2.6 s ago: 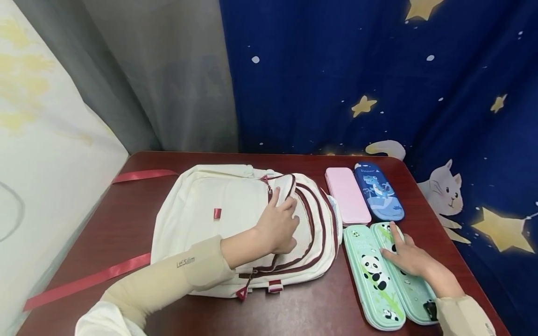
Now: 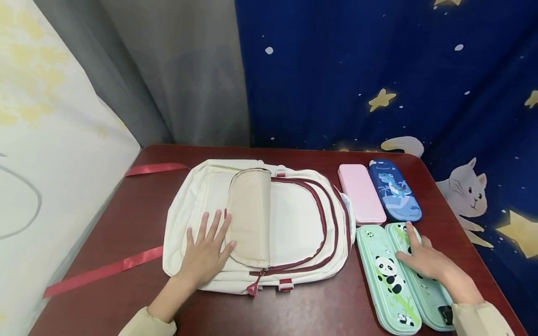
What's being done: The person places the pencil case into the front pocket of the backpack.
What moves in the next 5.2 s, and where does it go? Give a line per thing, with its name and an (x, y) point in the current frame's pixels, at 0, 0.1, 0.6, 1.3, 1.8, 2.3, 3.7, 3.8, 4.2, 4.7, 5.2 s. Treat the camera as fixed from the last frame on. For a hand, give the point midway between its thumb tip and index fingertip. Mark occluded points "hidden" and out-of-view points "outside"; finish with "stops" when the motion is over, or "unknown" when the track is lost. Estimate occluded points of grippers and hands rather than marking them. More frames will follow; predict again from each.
green panda pencil case: (422, 278) (422, 278) (424, 277) (380, 216) (349, 198) (325, 198) (320, 200) (320, 199) (318, 200) (311, 196) (306, 194)
right hand: (399, 237) (400, 237) (402, 236) (354, 189) (320, 183) (294, 195) (337, 205) (337, 205) (334, 205) (327, 200) (322, 197)

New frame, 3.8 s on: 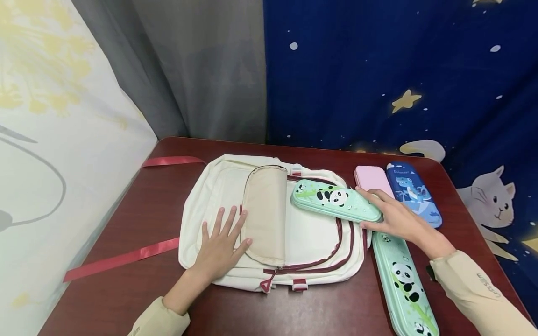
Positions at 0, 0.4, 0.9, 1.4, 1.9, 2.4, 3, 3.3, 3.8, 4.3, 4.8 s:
green panda pencil case: (337, 201) (335, 201) (328, 197) (323, 194) (319, 197) (305, 194) (302, 195) (299, 193) stops
right hand: (354, 207) (352, 207) (345, 202) (340, 198) (336, 202) (318, 197) (311, 197) (303, 195) (295, 190) (311, 189) (310, 194)

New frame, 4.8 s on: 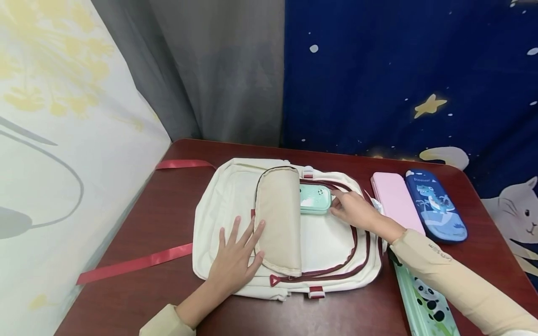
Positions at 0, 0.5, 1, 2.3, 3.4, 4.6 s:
blue dinosaur pencil case: (435, 205) (435, 205) (435, 205) (435, 205) hidden (422, 178)
right hand: (326, 200) (318, 200) (326, 194) (435, 207) unknown

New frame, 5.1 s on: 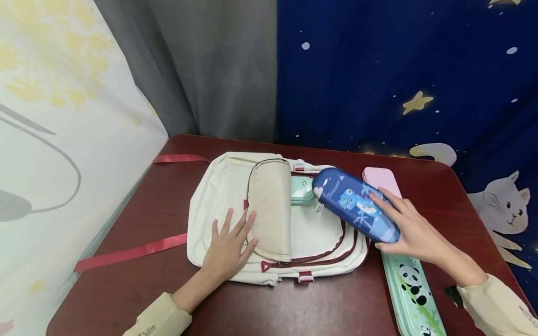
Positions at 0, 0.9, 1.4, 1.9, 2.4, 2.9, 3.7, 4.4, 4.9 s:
blue dinosaur pencil case: hidden (332, 226) (311, 221) (313, 220) (311, 218) (301, 218) (304, 220) (310, 228) (310, 228)

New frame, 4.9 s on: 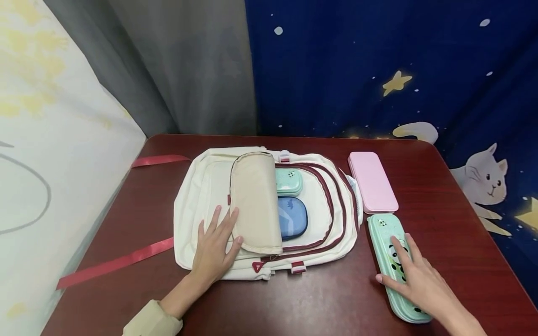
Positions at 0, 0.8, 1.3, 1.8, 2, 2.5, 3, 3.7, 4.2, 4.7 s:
green panda pencil case: (400, 266) (419, 267) (351, 230) (326, 221) (325, 220) (323, 221) (319, 220) (315, 219) (311, 218) (301, 220)
right hand: (382, 256) (402, 258) (345, 236) (320, 231) (321, 229) (319, 231) (315, 230) (317, 229) (311, 226) (304, 229)

